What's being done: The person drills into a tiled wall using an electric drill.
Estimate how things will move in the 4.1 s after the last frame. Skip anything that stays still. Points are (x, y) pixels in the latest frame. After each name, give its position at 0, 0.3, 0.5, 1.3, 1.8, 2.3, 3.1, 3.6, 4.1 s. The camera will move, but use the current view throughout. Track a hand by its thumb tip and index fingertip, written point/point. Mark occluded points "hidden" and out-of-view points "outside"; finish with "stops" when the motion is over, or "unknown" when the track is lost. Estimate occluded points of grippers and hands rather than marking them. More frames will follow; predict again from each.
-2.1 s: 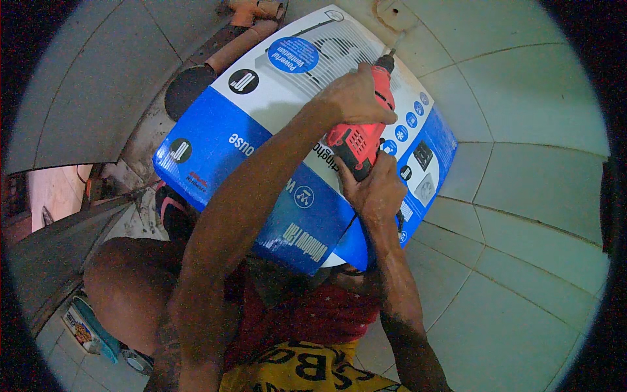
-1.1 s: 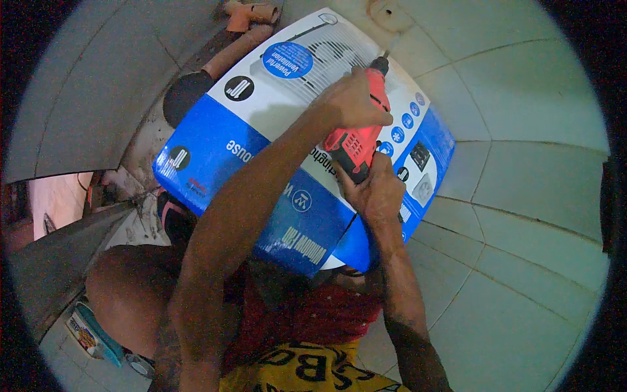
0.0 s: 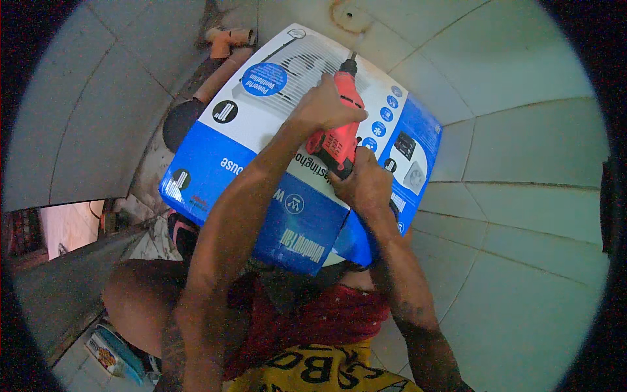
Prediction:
left hand: (364, 117)/(325, 84) (368, 119)/(328, 86) (364, 117)/(326, 85) (366, 118)/(326, 85) (366, 115)/(326, 83) (368, 111)/(326, 82) (370, 109)/(330, 85) (358, 85)/(338, 82) (361, 89)/(351, 96)
right hand: (330, 176)/(360, 156) (336, 174)/(362, 158) (335, 175)/(360, 159) (338, 175)/(362, 158) (339, 173)/(364, 154) (337, 173)/(365, 146) (341, 171)/(370, 144) (335, 176)/(366, 146) (334, 175)/(365, 145)

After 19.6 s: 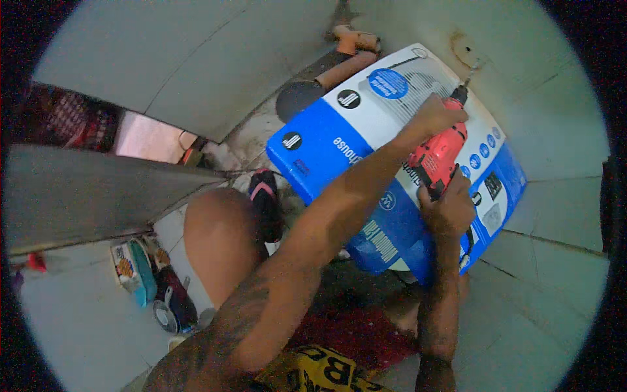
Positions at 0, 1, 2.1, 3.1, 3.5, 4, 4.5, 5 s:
red electric drill: (442, 147) (427, 127) (457, 152) (455, 154) (461, 155) stops
left hand: (467, 119)/(451, 117) (445, 102)/(430, 97) (477, 119)/(455, 111) (473, 121)/(458, 116) (479, 122)/(466, 123) (478, 120)/(465, 121) (484, 118)/(470, 119) (484, 118)/(467, 123)
right hand: (425, 188)/(461, 168) (415, 175)/(441, 154) (435, 188)/(470, 172) (432, 190)/(464, 174) (439, 191)/(472, 175) (437, 189)/(469, 176) (439, 189)/(471, 174) (439, 188)/(472, 172)

